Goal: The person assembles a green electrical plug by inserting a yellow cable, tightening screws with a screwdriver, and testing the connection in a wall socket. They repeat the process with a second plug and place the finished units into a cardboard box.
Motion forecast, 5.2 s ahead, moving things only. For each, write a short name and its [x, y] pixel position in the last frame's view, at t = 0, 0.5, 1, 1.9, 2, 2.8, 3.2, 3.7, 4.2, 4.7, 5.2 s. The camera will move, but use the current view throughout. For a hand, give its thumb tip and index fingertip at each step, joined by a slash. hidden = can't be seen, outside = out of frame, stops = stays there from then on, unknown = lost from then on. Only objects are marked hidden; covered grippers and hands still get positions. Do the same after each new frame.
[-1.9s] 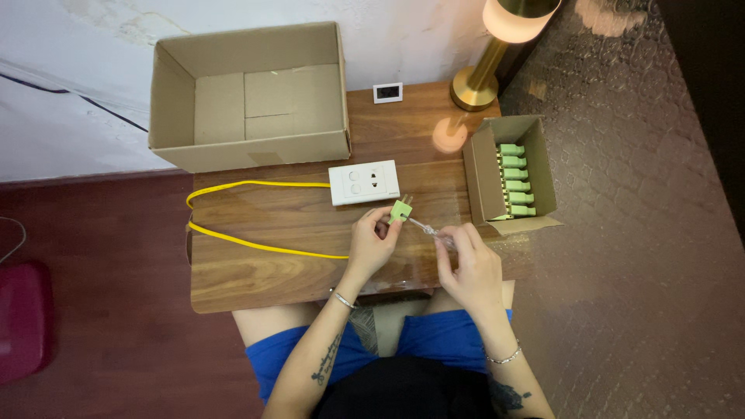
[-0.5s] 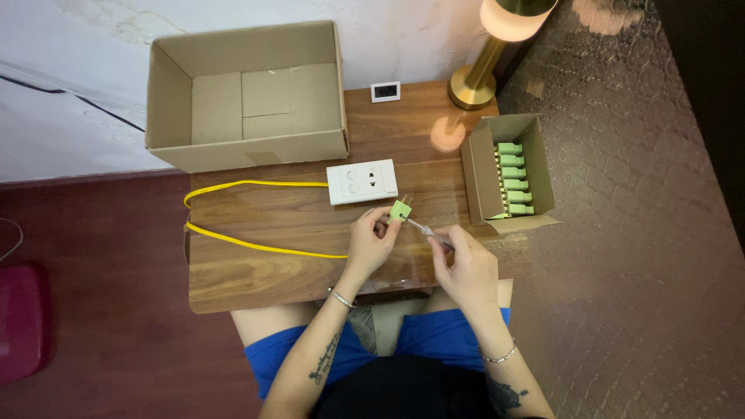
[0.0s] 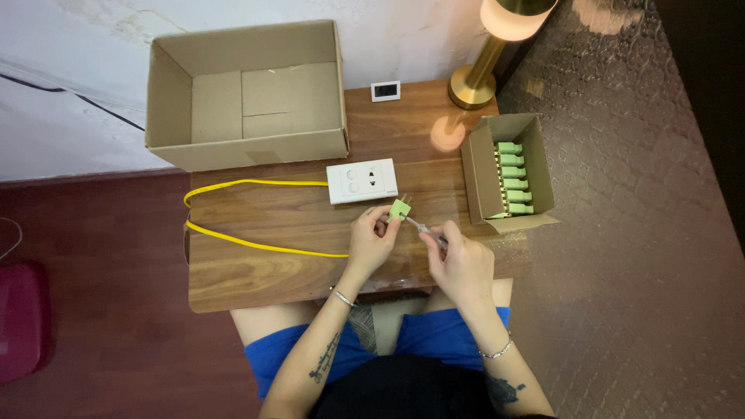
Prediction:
green electrical plug: [399, 209] [399, 210] [399, 211] [399, 210] [399, 209] [393, 206] [396, 209] [390, 196] [377, 170] [373, 173] [369, 178]
yellow cable: [249, 244] [249, 245] [248, 245] [249, 244] [249, 245] [248, 246] [247, 245] [246, 240] [243, 205] stops
clear-handled screwdriver: [430, 232] [431, 234] [429, 236] [429, 233] [429, 233] [438, 214] [431, 210] stops
left hand: [393, 220]/[394, 209] [392, 220]/[393, 209] [394, 221]/[394, 210] [394, 220]/[394, 210] [394, 220]/[394, 210] [388, 215]/[387, 205] [391, 220]/[389, 207] [380, 232]/[387, 223] [361, 190]/[344, 171] stops
right hand: [422, 238]/[434, 236] [422, 241]/[433, 233] [427, 245]/[430, 240] [424, 238]/[432, 235] [425, 240]/[433, 235] [438, 221]/[445, 222] [424, 222]/[429, 221] [389, 196]/[382, 190] [363, 178]/[367, 165] [358, 182]/[365, 165] [394, 169]/[390, 157]

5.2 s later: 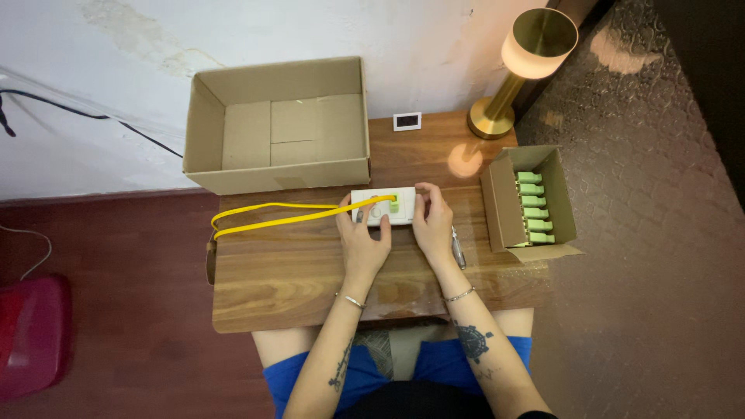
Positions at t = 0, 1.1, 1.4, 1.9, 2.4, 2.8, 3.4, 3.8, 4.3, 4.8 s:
left hand: [382, 216]/[372, 198] [378, 214]/[371, 202] [370, 208]/[370, 201] stops

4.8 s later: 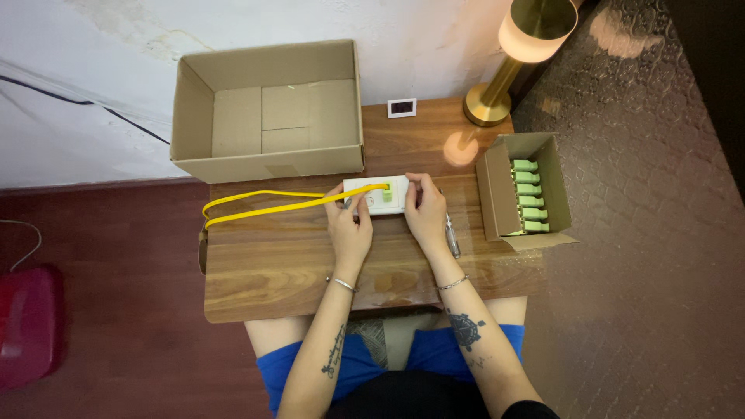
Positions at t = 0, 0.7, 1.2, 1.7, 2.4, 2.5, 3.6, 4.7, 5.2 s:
left hand: [359, 195]/[364, 188] [360, 196]/[363, 188] [359, 195]/[363, 187] [358, 196]/[364, 184] [357, 196]/[365, 182] [356, 196]/[364, 182] [386, 204]/[368, 188] [359, 193]/[349, 174] [363, 195]/[347, 174]

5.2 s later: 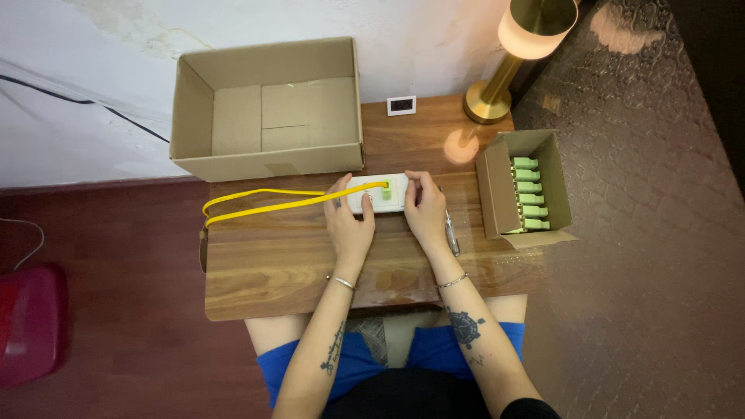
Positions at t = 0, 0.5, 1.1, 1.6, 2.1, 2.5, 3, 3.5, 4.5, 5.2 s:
green electrical plug: [387, 190] [387, 190] [387, 190] [387, 190] [385, 187] [387, 185] [387, 186] [396, 194] [412, 240] [410, 236]
yellow cable: [264, 208] [264, 208] [264, 208] [264, 208] [264, 209] [263, 209] [262, 208] [267, 217] [264, 233] [263, 233]
left hand: [362, 194]/[346, 173] [363, 194]/[344, 172] [369, 194]/[346, 172] [378, 197]/[357, 173] [385, 205]/[363, 172] [386, 204]/[362, 173] [386, 205]/[362, 173] [386, 206]/[364, 174] [404, 248]/[404, 234] [418, 245]/[405, 229]
right hand: [407, 180]/[402, 171] [408, 180]/[402, 171] [408, 180]/[401, 171] [404, 178]/[400, 172] [379, 195]/[379, 175] [379, 190]/[381, 175] [381, 191]/[382, 176] [393, 197]/[386, 185] [412, 247]/[409, 226] [446, 236]/[459, 236]

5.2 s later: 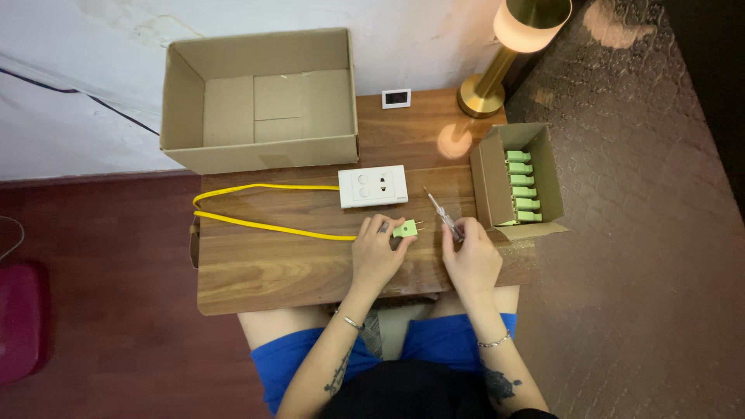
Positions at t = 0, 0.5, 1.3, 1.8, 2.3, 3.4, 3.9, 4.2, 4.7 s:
clear-handled screwdriver: [443, 215] [444, 220] [422, 216] [418, 215] [418, 220] [415, 218] [414, 221] [415, 215] [416, 221]
right hand: [441, 229]/[454, 229] [435, 216]/[441, 210] [416, 210]/[419, 201] [415, 208]/[409, 205] [412, 225]/[412, 202] [413, 214]/[402, 204] [399, 224]/[408, 213] [416, 213]/[404, 197] [402, 224]/[412, 212]

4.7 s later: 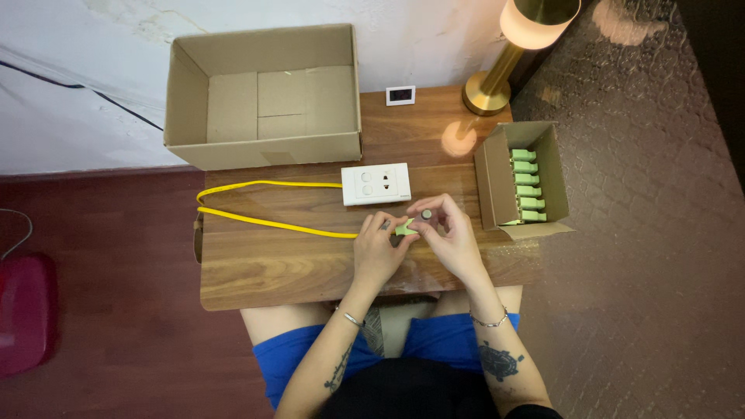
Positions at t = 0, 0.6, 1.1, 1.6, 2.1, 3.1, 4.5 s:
clear-handled screwdriver: [419, 219] [420, 217] [437, 215] [453, 215] [451, 208] stops
left hand: [413, 237]/[403, 221] [413, 237]/[403, 220] [415, 237]/[403, 219] [414, 237]/[403, 219] [415, 236]/[403, 219] [408, 252]/[402, 233] [382, 237]/[384, 233]
right hand: [405, 222]/[415, 209] [406, 222]/[413, 199] [429, 217]/[435, 208] [449, 227]/[450, 225] [447, 228]/[444, 218] [430, 229]/[423, 219] [406, 241]/[404, 224]

